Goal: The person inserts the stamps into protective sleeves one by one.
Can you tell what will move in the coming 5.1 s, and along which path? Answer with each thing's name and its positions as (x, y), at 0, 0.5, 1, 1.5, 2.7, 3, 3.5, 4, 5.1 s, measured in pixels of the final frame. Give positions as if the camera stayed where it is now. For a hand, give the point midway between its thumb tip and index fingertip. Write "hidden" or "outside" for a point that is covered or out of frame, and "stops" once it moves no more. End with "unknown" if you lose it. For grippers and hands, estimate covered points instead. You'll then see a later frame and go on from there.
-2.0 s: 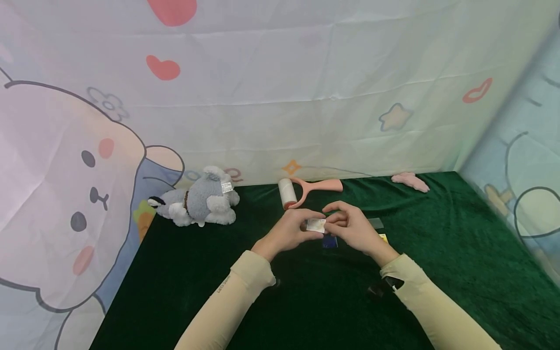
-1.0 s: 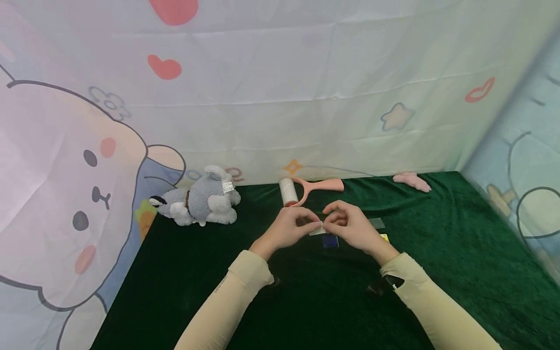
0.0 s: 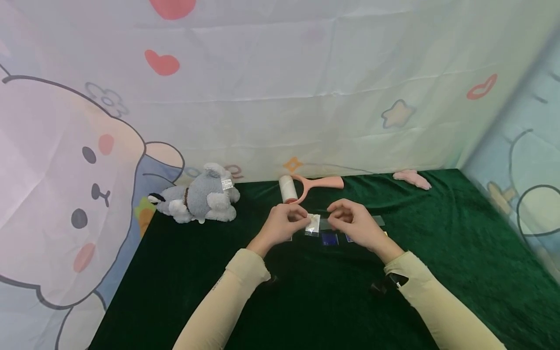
left hand: (306, 216) (301, 221) (299, 223) (299, 222) (301, 210) (307, 210) (314, 213) (316, 215) (319, 216)
right hand: (323, 212) (325, 214) (325, 213) (324, 213) (328, 215) (329, 219) (328, 227) (327, 230) (326, 232)

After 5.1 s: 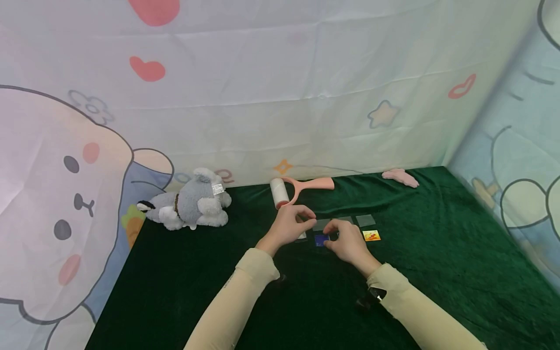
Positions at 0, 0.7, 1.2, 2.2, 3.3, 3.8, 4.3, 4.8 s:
dark blue stamp: (322, 240) (322, 240) (322, 238) (333, 230) (334, 230) (331, 229) (329, 229) (324, 225)
clear protective sleeve: (321, 225) (321, 225) (321, 225) (321, 225) (323, 225) (317, 224) (310, 229) (311, 227)
right hand: (319, 233) (318, 231) (321, 228) (332, 223) (333, 223) (330, 221) (327, 221) (324, 219)

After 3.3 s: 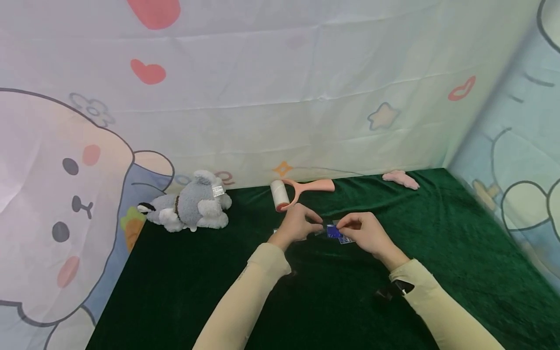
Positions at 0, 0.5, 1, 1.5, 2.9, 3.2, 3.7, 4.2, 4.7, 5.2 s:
dark blue stamp: (334, 231) (332, 231) (329, 230) (325, 227) (323, 219) stops
clear protective sleeve: (324, 227) (318, 226) (311, 231) stops
left hand: (318, 222) (314, 220) (307, 222) (305, 225) stops
right hand: (333, 224) (331, 223) (327, 223) (324, 221) (320, 215) stops

